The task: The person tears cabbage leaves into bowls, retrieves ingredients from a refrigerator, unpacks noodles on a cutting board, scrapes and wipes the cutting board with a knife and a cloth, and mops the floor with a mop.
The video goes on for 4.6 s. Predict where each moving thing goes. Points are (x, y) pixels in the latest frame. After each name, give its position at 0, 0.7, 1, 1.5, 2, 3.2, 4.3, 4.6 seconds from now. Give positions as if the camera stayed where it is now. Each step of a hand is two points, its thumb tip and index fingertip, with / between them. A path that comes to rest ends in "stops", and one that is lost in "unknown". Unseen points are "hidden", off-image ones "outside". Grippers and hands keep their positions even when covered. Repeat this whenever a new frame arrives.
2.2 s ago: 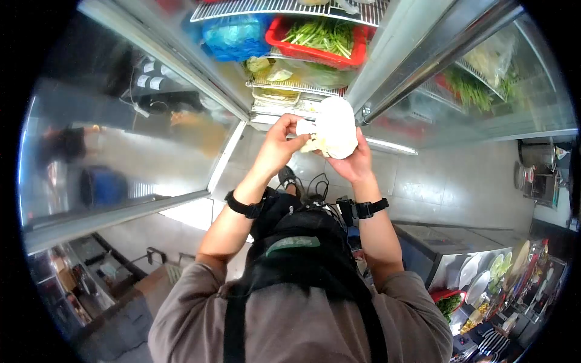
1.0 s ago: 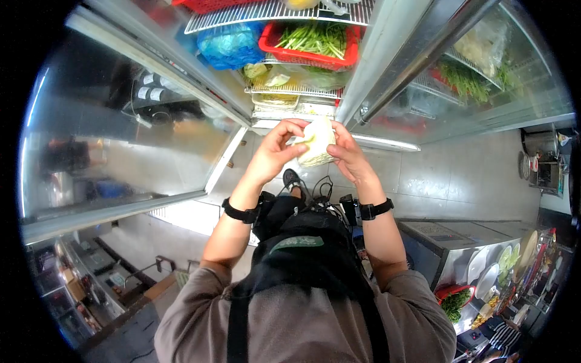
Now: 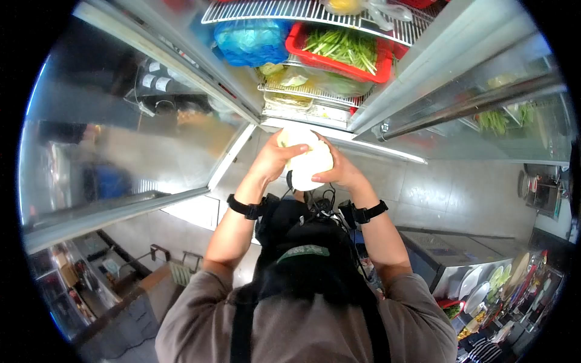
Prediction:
pale cabbage head: (310, 166) (313, 98) (313, 85) hidden hidden hidden hidden hidden
loose cabbage leaves: (294, 138) (174, 226) hidden hidden hidden (523, 233) (533, 261) (524, 276)
glass refrigerator door: (132, 141) (132, 141) (133, 138) (148, 156) (280, 168) hidden hidden hidden
left hand: (309, 147)/(307, 131) (167, 219)/(170, 217) (128, 198)/(128, 195) (167, 234)/(165, 232) (299, 222)/(293, 217) (523, 234)/(521, 229) (538, 262)/(533, 265) (528, 277)/(526, 281)
right hand: (311, 177)/(310, 133) (314, 85)/(319, 79) (316, 92)/(321, 81) (352, 173)/(352, 164) (446, 229)/(440, 226) (525, 237)/(523, 236) (529, 268)/(529, 266) (521, 278)/(521, 275)

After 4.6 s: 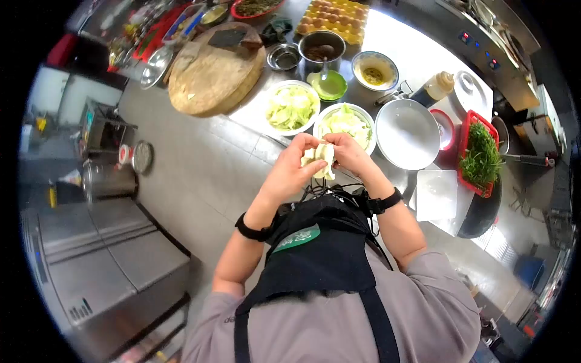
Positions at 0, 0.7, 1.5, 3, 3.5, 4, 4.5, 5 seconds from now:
loose cabbage leaves: (320, 159) (320, 123) (349, 112) hidden hidden hidden hidden hidden
white bowl of cabbage: (291, 107) (291, 107) (291, 107) (291, 107) (289, 107) (277, 99) stops
left hand: (320, 162)/(319, 143) (315, 129)/(312, 122) (338, 116)/(338, 112) (259, 121)/(264, 119) (267, 114)/(270, 110) (255, 107)/(259, 101) (236, 123)/(238, 125) (258, 53)/(261, 55)
right hand: (322, 145)/(320, 154) (318, 127)/(327, 131) (359, 118)/(359, 124) (360, 156)/(376, 144) (346, 160)/(352, 155) (340, 153)/(342, 148) (402, 158)/(399, 156) (400, 157)/(403, 155)

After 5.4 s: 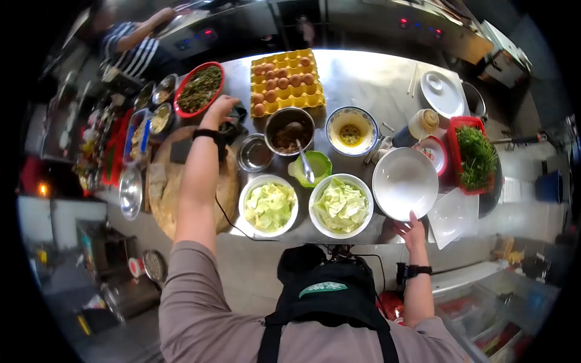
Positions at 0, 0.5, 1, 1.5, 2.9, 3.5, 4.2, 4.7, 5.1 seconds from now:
wide empty white bowl: (405, 183) (406, 180) (406, 180) (406, 180) (397, 168) (273, 83) (276, 80) (315, 71) (310, 72)
wide empty white bowl: hidden hidden hidden hidden (390, 172) (273, 86) (263, 95) (243, 85) (239, 80)
yellow egg tray: (286, 83) (287, 84) (316, 77) (344, 77) (378, 87) stops
dark green cloth: (233, 121) (222, 110) stops
left hand: (237, 100)/(234, 101) (257, 92)/(253, 95) (293, 88)/(287, 83) (322, 73)/(316, 69) (252, 97)/(261, 99) (246, 92)/(247, 81) (242, 96)/(243, 91) (220, 95)/(222, 94) (222, 93)/(222, 93)
right hand: (411, 216)/(410, 214) (355, 164)/(363, 163) (359, 148)/(367, 147) (378, 172)/(388, 167) (409, 194)/(415, 181) (288, 85)/(290, 76) (292, 71)/(293, 67) (329, 75)/(334, 70) (322, 73)/(330, 71)

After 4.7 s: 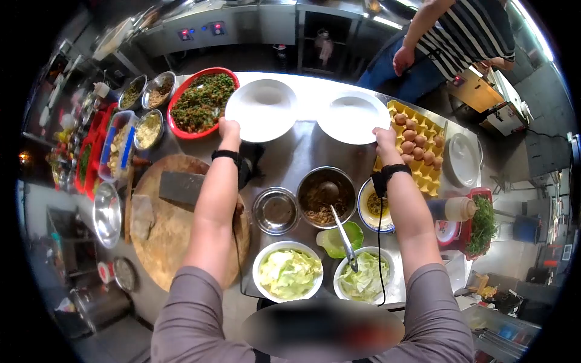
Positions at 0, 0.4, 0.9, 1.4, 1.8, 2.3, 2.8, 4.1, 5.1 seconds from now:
blue-rimmed bowl of oil: (375, 205) (375, 205) (375, 205) (375, 205) (380, 202) (377, 199) (400, 212) (406, 230) (406, 230)
steel sauce pot with ladle: (326, 197) (326, 197) (326, 197) (326, 197) (326, 197) (326, 196) (336, 193) (376, 202) (376, 202)
small steel bowl: (276, 211) (276, 211) (276, 211) (276, 211) (276, 211) (276, 211) (276, 211) (282, 207) (304, 204)
dark green cloth: (251, 162) (251, 162) (251, 162) (250, 162) (262, 170) (242, 157) stops
left hand: (232, 118)/(233, 116) (238, 120)/(235, 119) (248, 144)/(239, 137) (243, 151)/(246, 142) (260, 163)/(265, 155) (307, 183)/(309, 179) (314, 175)/(317, 168) (269, 194)/(270, 190) (285, 205)/(285, 200)
right hand: (372, 128)/(376, 121) (367, 125)/(375, 124) (344, 135)/(336, 131) (350, 145)/(347, 144) (394, 219)/(396, 211) (395, 224)/(391, 225) (414, 236)/(411, 235) (364, 304)/(363, 298) (396, 303)/(398, 299)

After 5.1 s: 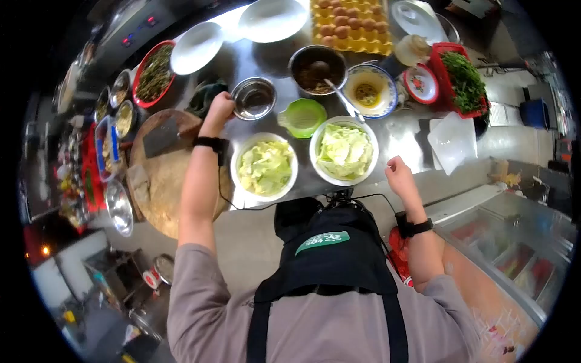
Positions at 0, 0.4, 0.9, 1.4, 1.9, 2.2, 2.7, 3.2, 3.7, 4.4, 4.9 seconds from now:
white bowl of cabbage: (264, 166) (264, 166) (264, 166) (264, 166) (263, 163) (249, 134) (223, 93) (219, 97) stops
white bowl of cabbage: (344, 151) (344, 151) (344, 151) (344, 151) (342, 150) (345, 163) (294, 146) (251, 69) (262, 61) (273, 64) (273, 71)
small steel bowl: (253, 98) (252, 109) (392, 174) (411, 143) stops
left hand: (234, 104)/(234, 101) (232, 116)/(233, 110) (375, 176)/(373, 171) (300, 215)/(299, 214) (263, 192)/(257, 180) (248, 161)/(242, 150) (222, 115)/(218, 107) (216, 116)/(210, 110) stops
right hand: (387, 169)/(389, 165) (399, 179)/(396, 176) (415, 184)/(407, 173) (416, 163)/(410, 161) (363, 168)/(359, 161) (363, 181)/(362, 170) (321, 168)/(318, 157) (262, 85)/(261, 81) (270, 77)/(272, 73) (280, 82)/(281, 79) (278, 89)/(279, 87)

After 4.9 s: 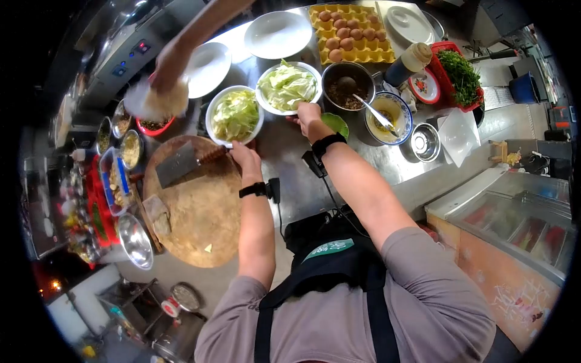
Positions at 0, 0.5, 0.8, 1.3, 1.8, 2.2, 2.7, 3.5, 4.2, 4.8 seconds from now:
small green bowl: (334, 126) (323, 129) (341, 137) (350, 142) stops
clear bag of noodles: (156, 100) (156, 100) (156, 100) (156, 100) (220, 200) (206, 218) (206, 193) (203, 206) (202, 207) (208, 200)
wood-handled cleaver: (179, 163) (179, 163) (179, 163) (179, 163) (179, 163) (179, 163) (178, 163) (191, 256) (208, 288) (223, 228)
left hand: (232, 138)/(231, 135) (310, 133)/(306, 127) (328, 147)/(325, 142) (249, 218)/(234, 215) (216, 224)/(213, 225) (195, 254)/(191, 254) (169, 269)/(168, 276) (193, 255)/(187, 251) (189, 259)/(186, 253) (223, 207)/(211, 201)
right hand: (297, 106)/(296, 104) (321, 135)/(316, 130) (372, 180)/(366, 172) (356, 196)/(349, 193) (226, 207)/(223, 198) (199, 219)/(200, 220) (196, 166)/(188, 158) (216, 279)/(193, 270) (233, 309)/(213, 292) (261, 262)/(237, 241)

